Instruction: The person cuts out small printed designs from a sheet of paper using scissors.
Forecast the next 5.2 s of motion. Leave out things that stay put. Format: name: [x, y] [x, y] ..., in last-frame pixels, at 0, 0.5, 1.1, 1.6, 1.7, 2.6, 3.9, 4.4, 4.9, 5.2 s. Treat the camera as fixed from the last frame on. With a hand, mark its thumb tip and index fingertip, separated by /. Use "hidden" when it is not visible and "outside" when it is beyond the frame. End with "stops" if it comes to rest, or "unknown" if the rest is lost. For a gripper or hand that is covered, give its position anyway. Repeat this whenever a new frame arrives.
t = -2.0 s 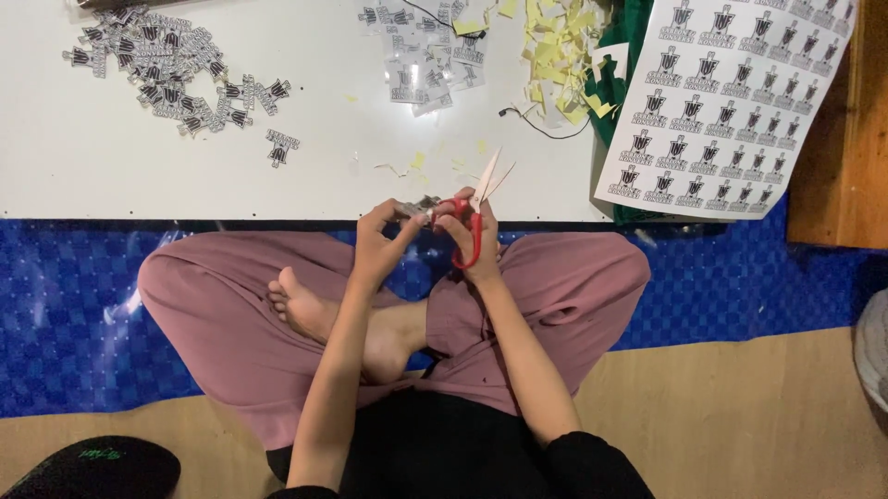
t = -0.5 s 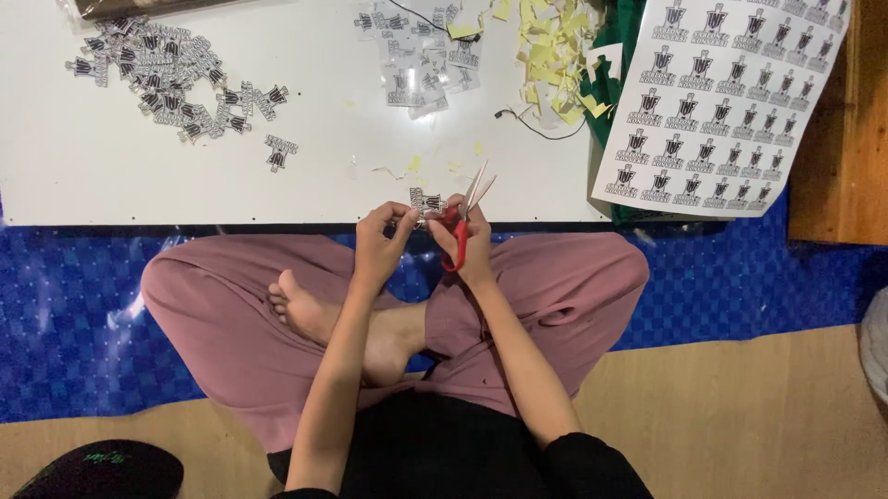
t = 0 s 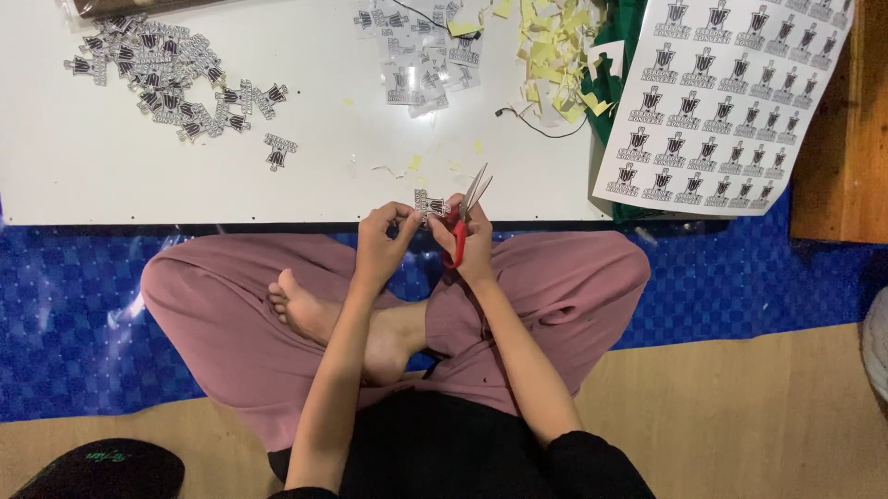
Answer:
red-handled scissors: [462, 218] [458, 220] [473, 209] [420, 238] [417, 242] [414, 243] [441, 233] [465, 212] [429, 246] [429, 246]
trimmed logo sticker: [429, 205] [405, 186] [441, 205] [385, 177] [381, 175] [377, 176] [386, 179] [433, 208] [422, 200] [422, 201]
left hand: [422, 213]/[417, 221] [400, 198]/[403, 209] [427, 216]/[426, 221] [376, 196]/[387, 201] [371, 195]/[383, 200] [369, 195]/[381, 202] [376, 196]/[387, 206] [421, 213]/[421, 223] [410, 208]/[412, 220] [410, 208]/[413, 221]
right hand: [430, 222]/[449, 205] [425, 223]/[441, 204] [440, 210]/[460, 197] [401, 256]/[407, 236] [398, 260]/[404, 239] [400, 259]/[402, 237] [410, 235]/[423, 212] [441, 215]/[449, 198] [417, 260]/[409, 219] [417, 263]/[401, 211]

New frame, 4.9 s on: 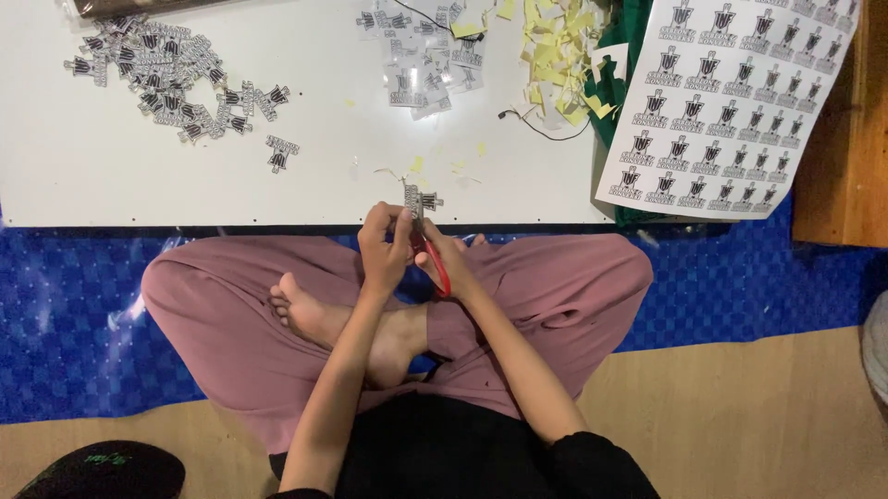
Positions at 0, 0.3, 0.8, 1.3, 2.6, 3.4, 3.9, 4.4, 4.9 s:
trimmed logo sticker: [420, 201] [421, 202] [421, 204] [421, 203] [416, 203] [412, 205] [413, 207] [403, 202] [400, 200]
left hand: [408, 209]/[411, 221] [408, 209]/[412, 222] [409, 213]/[413, 224] [411, 213]/[413, 225] [413, 217]/[409, 235] [413, 219]/[411, 241] [416, 221]/[418, 240] [404, 214]/[407, 243] [397, 215]/[401, 236]
right hand: [415, 261]/[407, 220] [415, 264]/[400, 211] [414, 268]/[401, 210] [422, 268]/[410, 210] [424, 271]/[412, 211] [423, 268]/[405, 207] [428, 267]/[416, 206] [424, 265]/[405, 209] [415, 263]/[401, 242]

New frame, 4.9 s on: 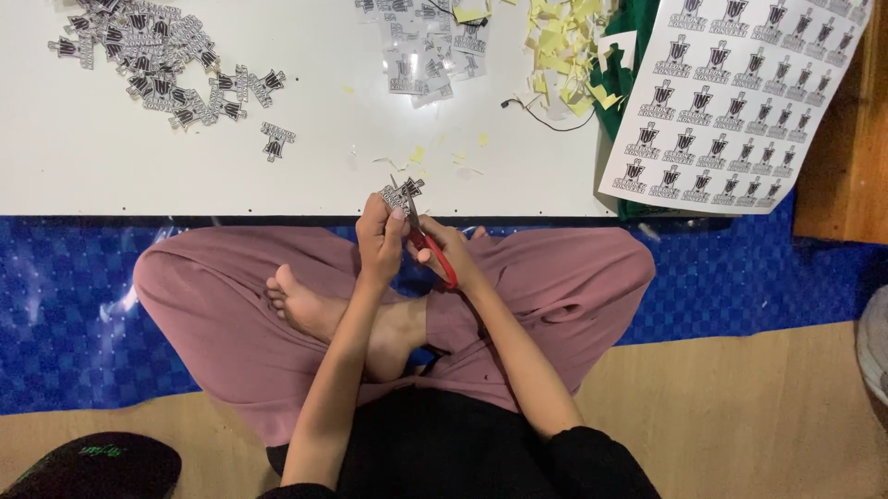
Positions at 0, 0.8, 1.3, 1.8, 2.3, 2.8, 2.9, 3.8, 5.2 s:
red-handled scissors: [423, 236] [422, 237] [421, 238] [466, 212] [480, 205] [470, 208] [467, 206] [472, 197] [471, 191]
trimmed logo sticker: [401, 194] [399, 195] [400, 195] [419, 204] [447, 203] [441, 205] [437, 203] [261, 147] [261, 147]
left hand: [398, 210]/[402, 231] [398, 210]/[401, 231] [397, 210]/[402, 232] [416, 211]/[414, 236] [415, 200]/[420, 212] [428, 210]/[421, 216] [425, 209]/[416, 218] [362, 163]/[354, 163] [400, 229]/[374, 154]
right hand: [417, 259]/[402, 237] [418, 261]/[399, 236] [412, 260]/[398, 233] [442, 212]/[439, 190] [453, 199]/[469, 189] [441, 201]/[458, 191] [440, 203]/[457, 191] [446, 190]/[459, 178] [462, 188]/[454, 163]

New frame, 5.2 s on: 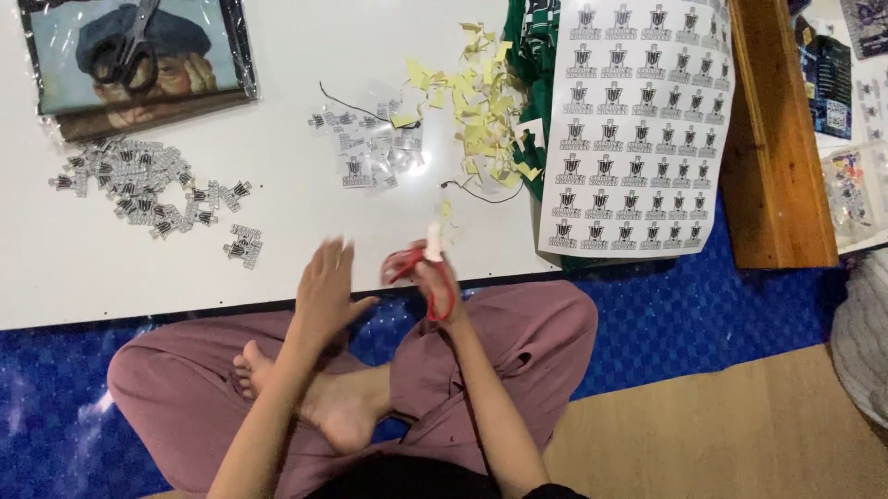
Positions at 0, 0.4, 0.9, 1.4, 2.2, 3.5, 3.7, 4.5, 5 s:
red-handled scissors: [427, 265] [438, 208] [377, 243] [485, 166] [483, 218] [418, 276] [409, 274] [435, 270] [427, 265]
square logo sticker: [357, 172] [357, 172] [357, 172] [357, 172] [357, 172] [331, 229] [361, 244] [399, 273] [391, 283]
left hand: [376, 306]/[349, 244] [385, 305]/[390, 295] [381, 298]/[386, 299] [385, 296]/[386, 289] [427, 256]/[422, 254] [341, 226]/[334, 228] [351, 239]/[366, 248] [390, 265]/[386, 263] [396, 282]/[391, 284]
right hand: [418, 262]/[412, 242] [439, 196]/[433, 184] [371, 235]/[357, 223] [485, 157]/[481, 145] [476, 210]/[480, 195] [454, 282]/[407, 256] [388, 282]/[394, 259] [407, 274]/[420, 253] [400, 273]/[414, 252]

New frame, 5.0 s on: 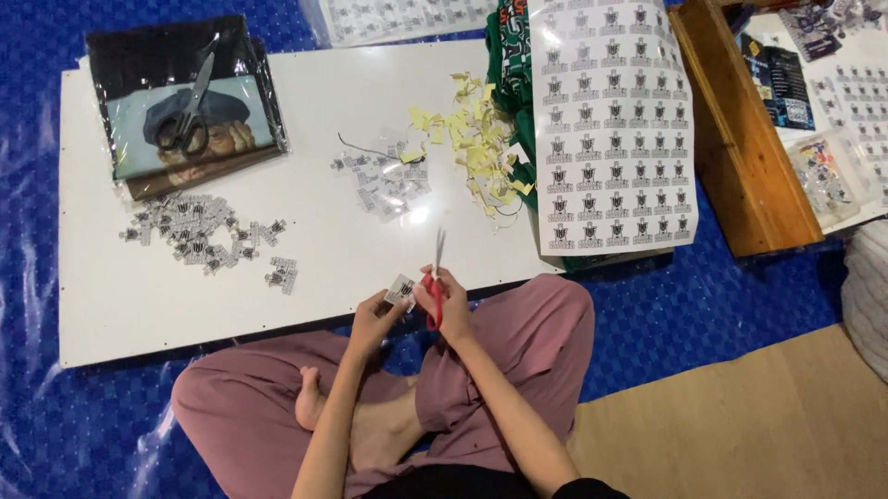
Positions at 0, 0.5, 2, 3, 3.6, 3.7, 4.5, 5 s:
red-handled scissors: [434, 283] [438, 285] [408, 311] [408, 307] [408, 307] [407, 309] [419, 334] [420, 335]
square logo sticker: [402, 291] [401, 286] [372, 288] [373, 289] [376, 290] [375, 290] [372, 304] [375, 304]
left hand: [408, 301]/[404, 305] [403, 294]/[399, 301] [384, 284]/[387, 299] [386, 284]/[387, 297] [385, 283]/[385, 297] [383, 284]/[384, 298] [393, 309]/[391, 312] [393, 307]/[392, 315]
right hand: [411, 291]/[422, 272] [416, 288]/[423, 272] [391, 319]/[389, 305] [402, 321]/[389, 304] [409, 320]/[392, 306] [407, 323]/[392, 307] [428, 369]/[392, 326] [416, 358]/[394, 316]

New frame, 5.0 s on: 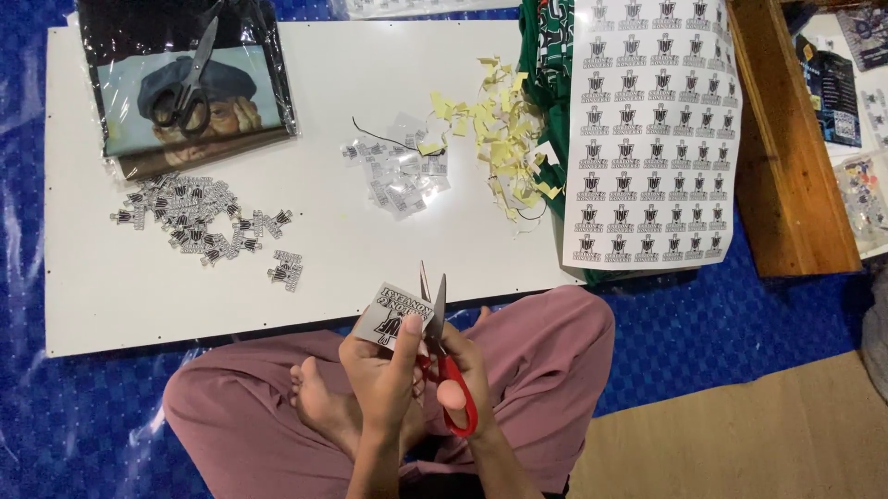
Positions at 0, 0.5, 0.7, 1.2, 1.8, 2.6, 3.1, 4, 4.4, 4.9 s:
red-handled scissors: [440, 355] [435, 354] [436, 358] [437, 367] [437, 374] [440, 379] [442, 382] [438, 386] stops
square logo sticker: [391, 316] [386, 314] [385, 319] [377, 328] [374, 331] [376, 337] [381, 337] [375, 346] stops
left hand: [412, 322]/[410, 330] [406, 318]/[410, 330] [406, 323]/[406, 329] [400, 333]/[400, 328] [394, 339]/[392, 331] [396, 342]/[389, 331] [401, 345]/[392, 333] [399, 353]/[391, 342] [392, 351]/[383, 339] [399, 353]/[389, 344]
right hand: [438, 385]/[410, 328] [435, 382]/[405, 339] [432, 384]/[406, 342] [439, 402]/[411, 364] [450, 419]/[413, 371] [435, 404]/[412, 375] [423, 390]/[414, 379] [442, 421]/[417, 390] [460, 435]/[417, 392] [470, 441]/[421, 396]

